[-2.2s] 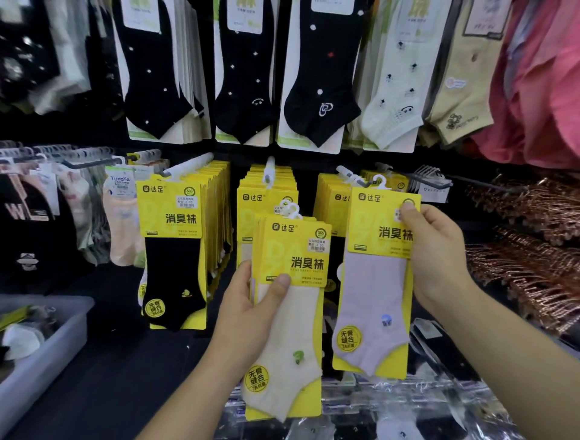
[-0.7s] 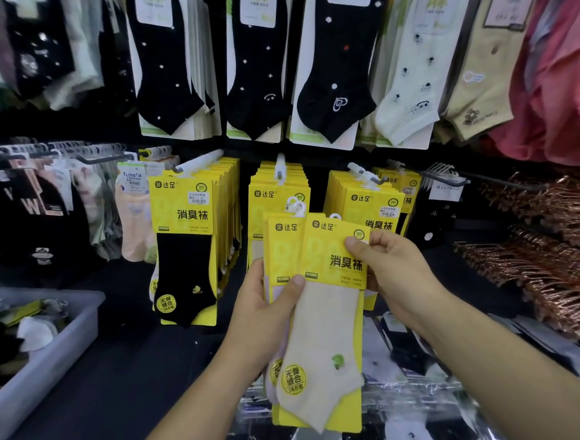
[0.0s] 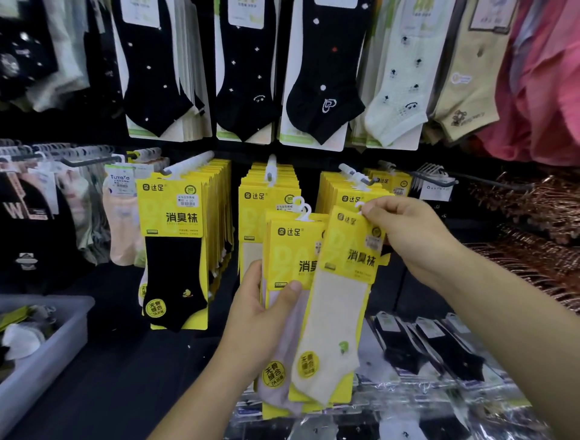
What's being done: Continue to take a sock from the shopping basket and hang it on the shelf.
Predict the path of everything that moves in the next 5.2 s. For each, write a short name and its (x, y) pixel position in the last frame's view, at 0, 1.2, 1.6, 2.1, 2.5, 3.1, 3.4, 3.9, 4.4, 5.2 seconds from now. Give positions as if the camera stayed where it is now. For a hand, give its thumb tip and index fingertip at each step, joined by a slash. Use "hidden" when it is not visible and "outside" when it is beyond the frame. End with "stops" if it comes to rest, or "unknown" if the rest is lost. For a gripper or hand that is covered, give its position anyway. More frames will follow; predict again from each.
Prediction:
cream socks with green motif on yellow card: (338, 304) (359, 253) hidden hidden hidden hidden hidden hidden hidden hidden
lavender socks on yellow card: (288, 315) (294, 324) (358, 292) (358, 262) (342, 254) (342, 254) (342, 254) hidden hidden hidden
pale yellow socks on yellow card: hidden (265, 306) (288, 314) (294, 315) (299, 316) (346, 298) (363, 275) (351, 255) (375, 257) hidden
lavender socks on yellow card: hidden hidden hidden hidden hidden (287, 304) (289, 303) (284, 304) (324, 308) (358, 272)
left hand: (294, 282)/(295, 267) (288, 267)/(288, 261) (274, 270)/(279, 259) (279, 270)/(285, 260) (288, 273)/(291, 264) (286, 276)/(290, 264) (285, 273)/(291, 263) (280, 275)/(284, 262) (320, 277)/(327, 267) (350, 254)/(347, 257)
right hand: (361, 206)/(355, 216) (323, 237)/(330, 255) (381, 219)/(374, 226) (377, 204)/(375, 221) (364, 209)/(370, 226) (370, 204)/(365, 215) (389, 184)/(383, 197) (374, 195)/(369, 192) (371, 218)/(366, 240) (381, 207)/(380, 228)

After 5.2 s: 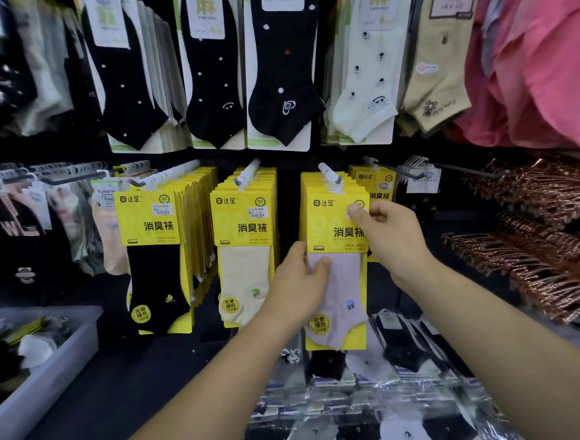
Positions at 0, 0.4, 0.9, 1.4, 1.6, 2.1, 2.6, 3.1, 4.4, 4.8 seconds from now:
lavender socks on yellow card: (336, 270) (336, 258) (328, 236) (325, 233) (324, 237) (316, 265) stops
left hand: (324, 253)/(321, 255) (332, 212)/(300, 205) (321, 195)/(317, 194) (324, 220)/(298, 212) (328, 265)/(310, 246) outside outside outside outside outside
right hand: (350, 204)/(353, 224) (343, 226)/(353, 202) (331, 220)/(341, 190) (337, 238)/(347, 212) (346, 284)/(345, 276) outside outside outside outside outside

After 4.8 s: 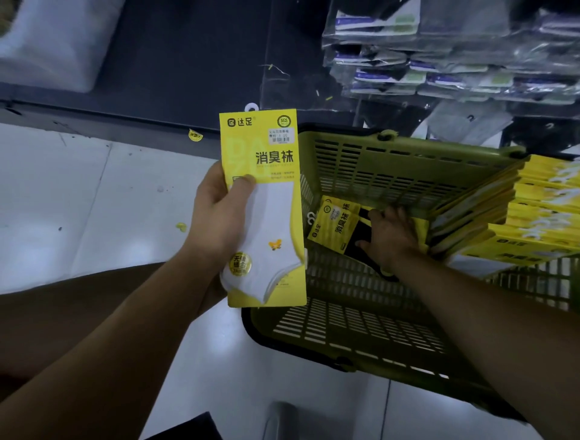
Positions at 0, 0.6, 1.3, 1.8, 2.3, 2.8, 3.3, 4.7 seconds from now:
white butterfly socks on yellow card: (264, 209) (264, 208) (284, 215) hidden hidden hidden hidden hidden
black socks with yellow motif on yellow card: (362, 238) (362, 252) (405, 218) (383, 257) (398, 259) (405, 240) outside hidden
white butterfly socks on yellow card: (503, 257) (503, 257) (503, 257) (503, 257) (503, 257) (568, 313) outside hidden
left hand: (244, 178)/(255, 169) (244, 176)/(253, 167) (271, 177)/(275, 176) (377, 218)/(368, 194) (399, 219)/(393, 199) (410, 198)/(408, 173) unknown
right hand: (356, 241)/(373, 216) (352, 249)/(377, 217) (406, 202)/(395, 190) (469, 225)/(476, 233) (537, 262)/(562, 241) outside unknown

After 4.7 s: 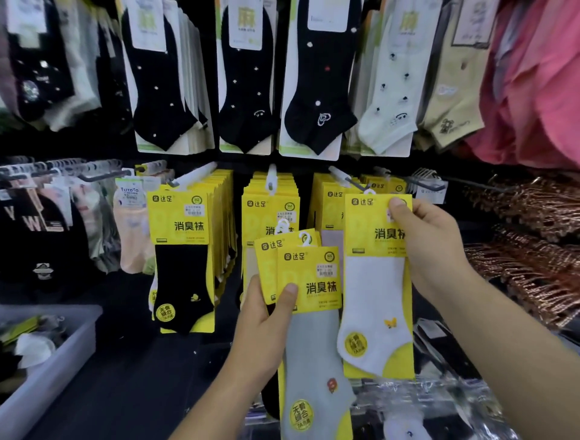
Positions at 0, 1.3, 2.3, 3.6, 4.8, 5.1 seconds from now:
black socks with yellow motif on yellow card: (271, 327) (264, 309) (299, 318) (367, 286) (343, 250) (343, 250)
plain black socks on yellow card: hidden hidden hidden (300, 320) (329, 327) (322, 330)
white butterfly socks on yellow card: (377, 283) (336, 245) (336, 245) hidden hidden hidden
grey socks on yellow card: (313, 347) (316, 334) (378, 280) (334, 254) hidden hidden
left hand: (293, 287)/(290, 270) (293, 279)/(291, 262) (292, 280)/(291, 262) (287, 277)/(286, 258) (296, 280)/(294, 260) (300, 285)/(295, 264)
right hand: (389, 198)/(384, 215) (360, 222)/(361, 239) (382, 203)/(377, 220) (380, 230)/(379, 236) (331, 261)/(329, 263) (333, 262)/(340, 254)

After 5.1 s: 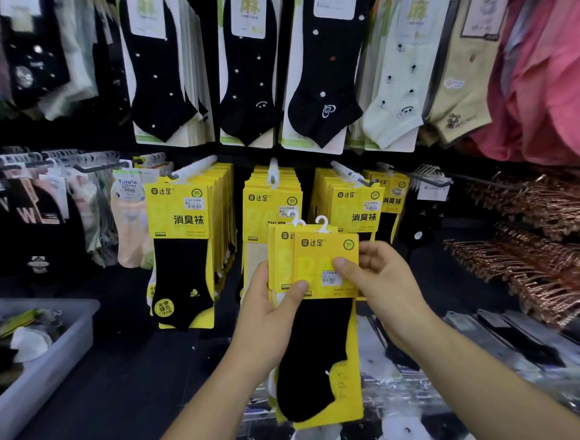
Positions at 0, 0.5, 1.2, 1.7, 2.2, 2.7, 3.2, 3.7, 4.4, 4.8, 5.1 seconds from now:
white butterfly socks on yellow card: hidden hidden hidden (298, 318) (303, 316) (312, 318) (331, 327) (344, 296) (359, 247) stops
white butterfly socks on yellow card: hidden hidden hidden hidden hidden hidden (290, 316) (294, 310) (297, 312) (313, 328) (314, 334)
plain black socks on yellow card: (324, 327) (315, 326) (314, 324) (368, 289) (360, 253) (358, 245) (358, 245) hidden hidden hidden hidden
left hand: (303, 280)/(298, 259) (300, 283)/(300, 266) (293, 276)/(290, 257) (287, 270)/(290, 253) (291, 269)/(296, 253) (307, 271)/(304, 255) (309, 289)/(302, 269) (304, 280)/(301, 264) (298, 280)/(300, 261) (315, 292)/(325, 275) (315, 297)/(327, 277)
right hand: (336, 257)/(343, 250) (327, 226)/(331, 226) (337, 244)/(352, 241) (392, 235)/(388, 236) (380, 209)/(380, 208) (335, 234)/(336, 251) (341, 235)/(342, 244) (368, 205)/(362, 213) (380, 193)/(379, 196) (328, 222)/(324, 225) (331, 233)/(331, 233)

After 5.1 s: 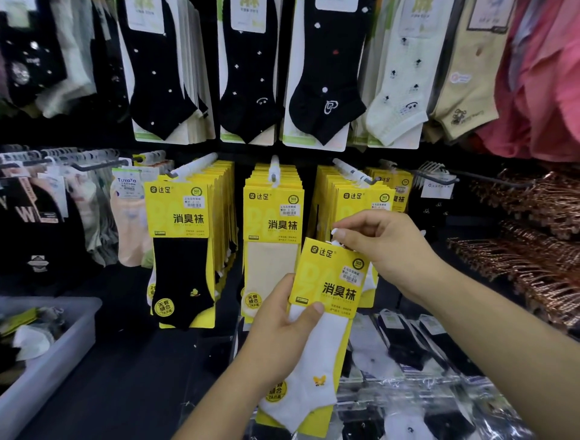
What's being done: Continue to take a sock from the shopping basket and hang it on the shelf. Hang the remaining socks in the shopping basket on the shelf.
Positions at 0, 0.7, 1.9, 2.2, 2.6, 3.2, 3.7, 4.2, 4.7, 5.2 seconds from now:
white butterfly socks on yellow card: (316, 336) (343, 318) (354, 251) (349, 243) (350, 242) (349, 238) hidden hidden hidden hidden
left hand: (317, 298)/(329, 278) (348, 278)/(355, 260) (353, 202)/(335, 196) (346, 196)/(341, 193) (349, 207)/(326, 200) outside outside outside outside outside
right hand: (334, 232)/(333, 233) (373, 244)/(372, 243) (360, 226)/(368, 201) (354, 227)/(364, 199) (353, 227)/(360, 207) outside outside outside outside outside

